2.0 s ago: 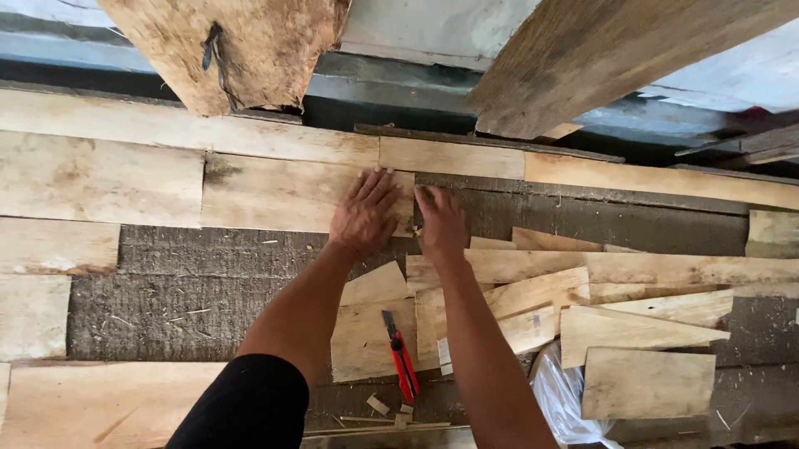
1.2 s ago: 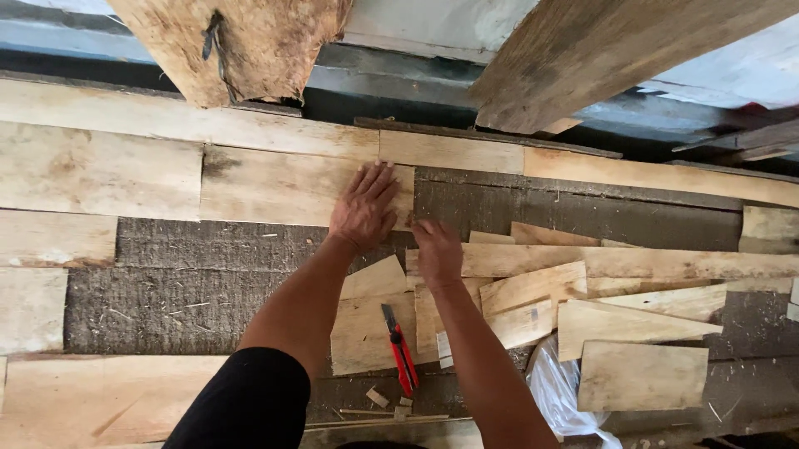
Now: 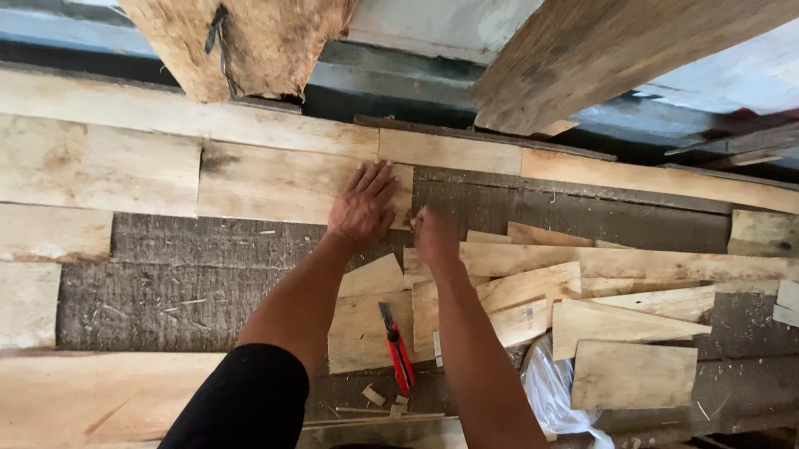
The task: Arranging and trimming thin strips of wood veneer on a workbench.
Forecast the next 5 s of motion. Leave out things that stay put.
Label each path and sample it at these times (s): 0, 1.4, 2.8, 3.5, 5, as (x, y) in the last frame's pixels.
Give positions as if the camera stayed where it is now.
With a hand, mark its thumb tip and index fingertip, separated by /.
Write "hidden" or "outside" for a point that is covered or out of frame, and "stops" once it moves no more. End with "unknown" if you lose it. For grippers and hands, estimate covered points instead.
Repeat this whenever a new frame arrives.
wide rectangular veneer sheet: (367, 332) (367, 332) (367, 332) (368, 323) (242, 413)
red utility knife: (398, 350) (398, 350) (398, 350) (398, 350) (404, 385)
left hand: (393, 211)/(394, 179) (281, 316)/(282, 309) (332, 339)/(320, 327) (339, 325)/(337, 315) (99, 390)/(92, 401)
right hand: (417, 220)/(419, 220) (477, 439)/(475, 446) (493, 401)/(548, 365) (479, 402)/(515, 378) (421, 396)/(426, 376)

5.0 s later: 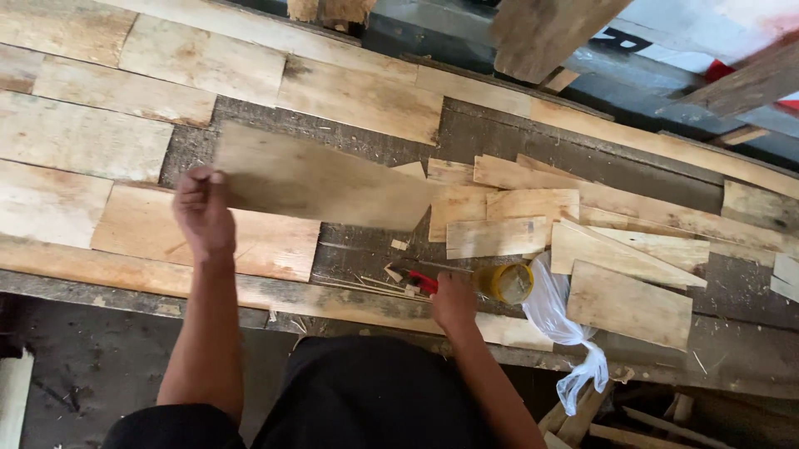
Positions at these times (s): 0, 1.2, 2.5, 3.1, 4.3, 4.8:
wide rectangular veneer sheet: (322, 178) (148, 282) (281, 186) (284, 181) (283, 186) (281, 187)
short narrow veneer strip: (408, 171) (384, 223) (460, 216) stops
red utility knife: (422, 282) (443, 288) stops
left hand: (222, 174)/(217, 178) (63, 400)/(64, 400) (166, 185)/(168, 182) (179, 187)/(182, 185) (190, 192)/(190, 191) (187, 191)/(188, 189)
right hand: (435, 295)/(441, 280) (400, 201)/(397, 210) (388, 210)/(392, 198) (389, 209)/(392, 198) (377, 215)/(382, 209) (373, 218)/(379, 211)

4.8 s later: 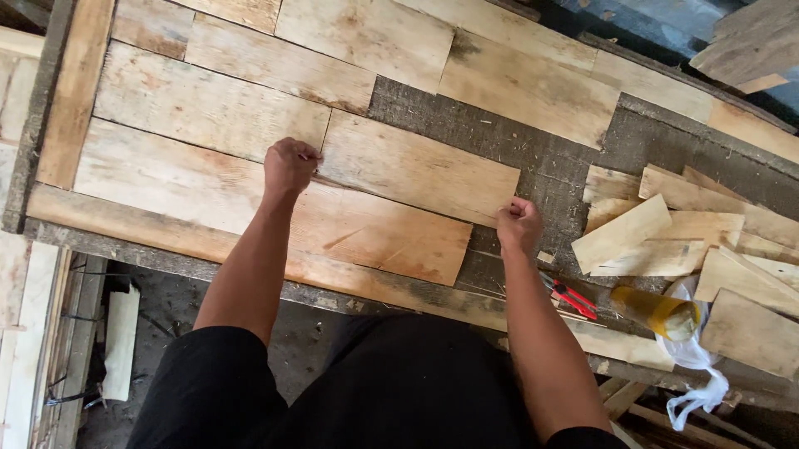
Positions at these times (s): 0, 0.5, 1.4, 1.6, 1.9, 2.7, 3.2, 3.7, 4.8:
wide rectangular veneer sheet: (418, 168) (418, 170) (419, 167) (419, 166) (418, 166) (418, 165) (417, 167) (420, 187) (420, 187)
left hand: (315, 161)/(316, 158) (317, 164)/(317, 161) (341, 165)/(330, 154) (384, 186)/(361, 150) (378, 180)/(351, 149) (376, 179)/(347, 150) (381, 181)/(351, 148) (381, 182)/(351, 149) (405, 238)/(373, 199)
right hand: (502, 208)/(509, 201) (502, 211)/(510, 202) (500, 209)/(510, 199) (501, 206)/(511, 197) (502, 205)/(509, 198) (503, 204)/(509, 198) (510, 205)/(514, 197) (487, 266)/(492, 259) (479, 261)/(495, 237)

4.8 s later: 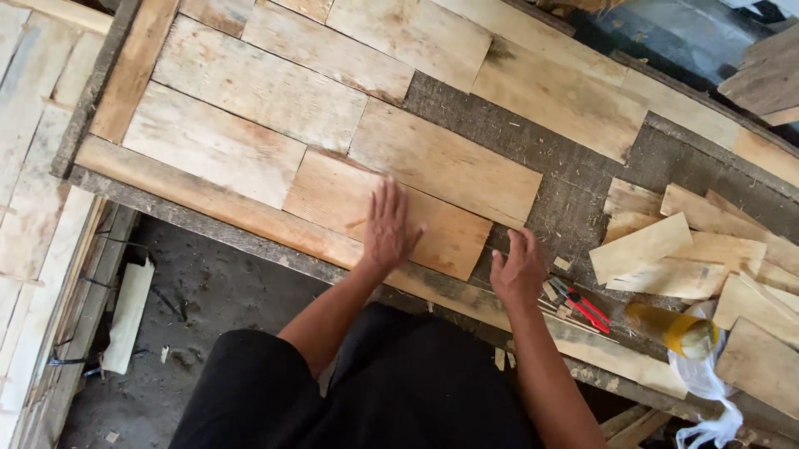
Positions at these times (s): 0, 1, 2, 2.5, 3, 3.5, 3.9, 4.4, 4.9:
short narrow veneer strip: (640, 247) (640, 247) (624, 248) (626, 251) (552, 257) (495, 217) (478, 157) (458, 109) (456, 106)
left hand: (427, 224)/(400, 184) (458, 313)/(465, 285) (567, 253)/(562, 250) (576, 256)/(574, 254) (497, 220)/(495, 220) (443, 198)/(440, 194) (409, 135)/(415, 131) (395, 110)/(403, 102) (403, 106)/(407, 100)
right hand: (496, 254)/(513, 231) (565, 343)/(575, 330) (578, 351)/(583, 339) (579, 347)/(585, 336) (611, 286)/(639, 275) (548, 230)/(539, 229) (528, 186)/(526, 184) (507, 145)/(507, 143) (501, 142)/(504, 140)

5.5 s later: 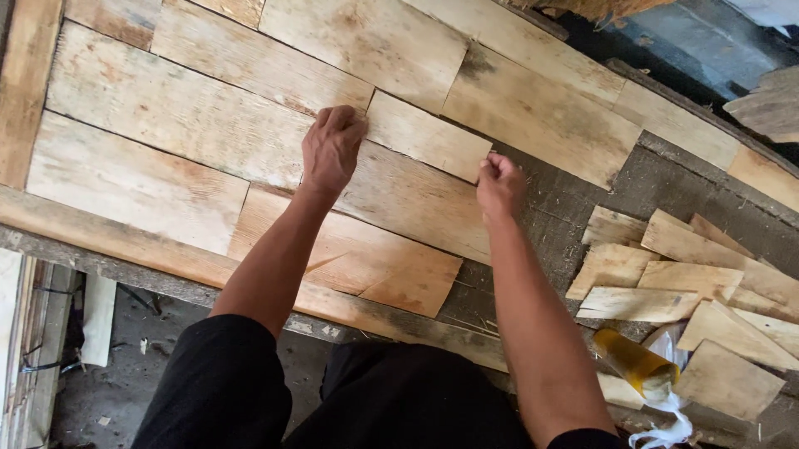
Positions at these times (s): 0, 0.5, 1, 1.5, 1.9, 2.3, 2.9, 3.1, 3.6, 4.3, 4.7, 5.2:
short narrow veneer strip: (427, 136) (439, 128) (451, 175) (438, 138) (434, 139) (431, 140) (429, 141) (428, 141) (428, 140) (426, 138) (428, 141) (419, 134)
left hand: (362, 132)/(365, 128) (426, 181)/(421, 158) (406, 159)/(414, 153) (365, 134)/(371, 129) (369, 135)/(372, 134) (362, 134)/(371, 129) (364, 133)/(371, 130) (363, 131)/(369, 130) (363, 133)/(370, 128) (358, 134)/(372, 117) (366, 129)/(372, 113) (434, 142)/(436, 119)
right hand: (484, 161)/(486, 158) (440, 206)/(437, 206) (505, 178)/(501, 182) (482, 157)/(478, 165) (482, 157)/(491, 159) (485, 163)/(487, 161) (481, 165)/(484, 166) (481, 164)/(484, 164) (479, 163)/(484, 164) (479, 163)/(482, 160) (486, 167)/(493, 160) (568, 186)/(625, 164)

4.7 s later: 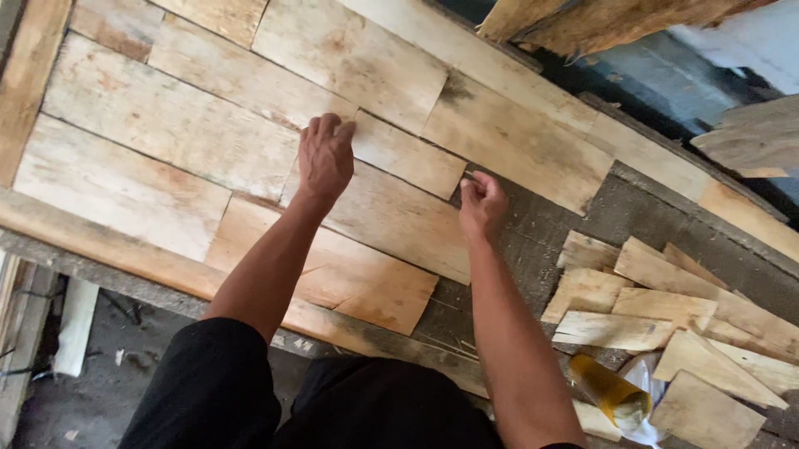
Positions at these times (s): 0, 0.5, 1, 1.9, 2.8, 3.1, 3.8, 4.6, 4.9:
veneer sheet with dark-stained corner: (517, 142) (511, 138) (510, 141) (509, 139) (503, 130) (505, 127) (506, 126) (504, 153) (504, 153)
left hand: (346, 139)/(353, 125) (414, 155)/(416, 133) (415, 156)/(419, 137) (415, 158)/(419, 136) (432, 81)/(411, 29) (426, 79)/(411, 28) (419, 75)/(406, 24) (360, 289)/(334, 252) (364, 316)/(353, 274)
right hand: (465, 181)/(472, 175) (546, 204)/(599, 184) (547, 208)/(586, 186) (549, 207)/(586, 186) (545, 199)/(596, 177) (546, 195)/(596, 174) (547, 195)/(599, 172) (462, 278)/(490, 253) (477, 333)/(493, 317)

